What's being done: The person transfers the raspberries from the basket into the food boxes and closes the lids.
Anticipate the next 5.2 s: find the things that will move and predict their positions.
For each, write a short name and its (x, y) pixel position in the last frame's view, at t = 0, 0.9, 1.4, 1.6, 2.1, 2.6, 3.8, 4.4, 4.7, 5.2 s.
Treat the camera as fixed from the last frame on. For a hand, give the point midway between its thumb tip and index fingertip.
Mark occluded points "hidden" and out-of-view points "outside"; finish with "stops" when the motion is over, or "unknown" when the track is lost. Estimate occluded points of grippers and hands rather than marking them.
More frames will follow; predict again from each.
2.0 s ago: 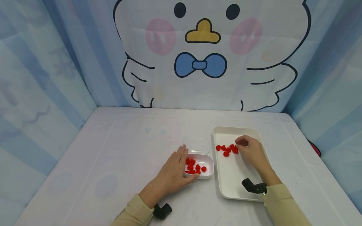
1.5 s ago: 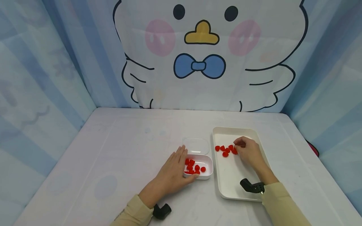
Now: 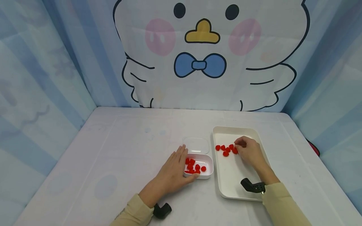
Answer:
red raspberry: (235, 148) (236, 145) hidden hidden hidden hidden (207, 154) (200, 158) (196, 166) (196, 166)
right hand: (236, 144) (236, 141) (234, 140) (232, 140) (228, 141) (222, 143) (205, 153) (198, 157) (201, 156) (208, 150)

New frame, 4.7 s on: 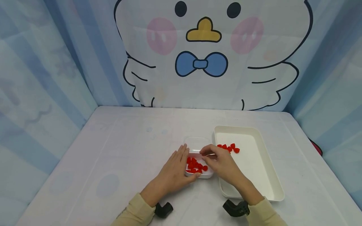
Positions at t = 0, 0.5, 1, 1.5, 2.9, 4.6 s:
right hand: (202, 155) (209, 149) (218, 145) (227, 142) (240, 143) (237, 147)

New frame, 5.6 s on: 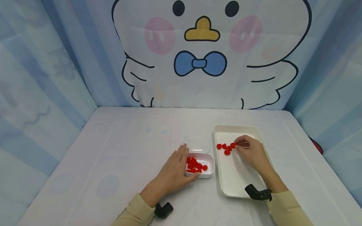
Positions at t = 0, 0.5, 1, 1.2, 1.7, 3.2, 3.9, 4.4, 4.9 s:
red raspberry: (236, 144) (230, 143) (223, 145) (219, 145) (209, 150) (201, 160) stops
right hand: (236, 143) (230, 143) (223, 144) (220, 146) (210, 150) (200, 155) (210, 147) (219, 143) (229, 139)

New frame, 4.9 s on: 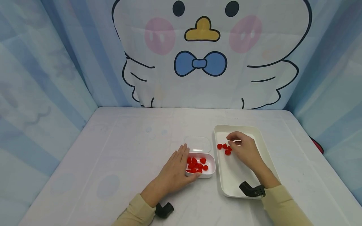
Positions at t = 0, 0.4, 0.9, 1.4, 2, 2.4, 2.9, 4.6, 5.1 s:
red raspberry: (233, 145) (233, 145) (233, 145) (233, 145) (233, 145) (233, 144) (235, 143) (230, 141) (225, 144)

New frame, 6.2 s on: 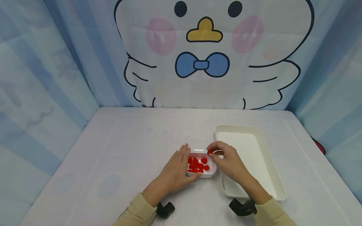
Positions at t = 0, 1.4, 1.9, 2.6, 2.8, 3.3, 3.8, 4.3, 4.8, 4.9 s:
red raspberry: (210, 152) (201, 160) stops
right hand: (209, 152) (202, 156) (209, 150) (220, 144) (223, 143) (229, 142) (232, 142) (232, 144) stops

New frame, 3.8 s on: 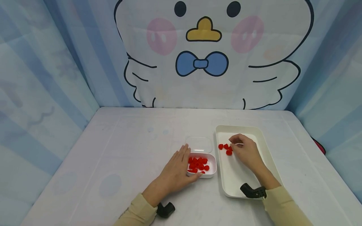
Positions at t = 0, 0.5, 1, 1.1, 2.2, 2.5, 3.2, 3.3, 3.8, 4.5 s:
red raspberry: (231, 149) (231, 149) (231, 148) (231, 148) (231, 148) (231, 146) (229, 144) (228, 144) (221, 145) (212, 157)
right hand: (232, 142) (232, 144) (231, 145) (231, 146) (232, 144) (232, 143) (230, 142) (229, 142) (222, 144) (212, 154)

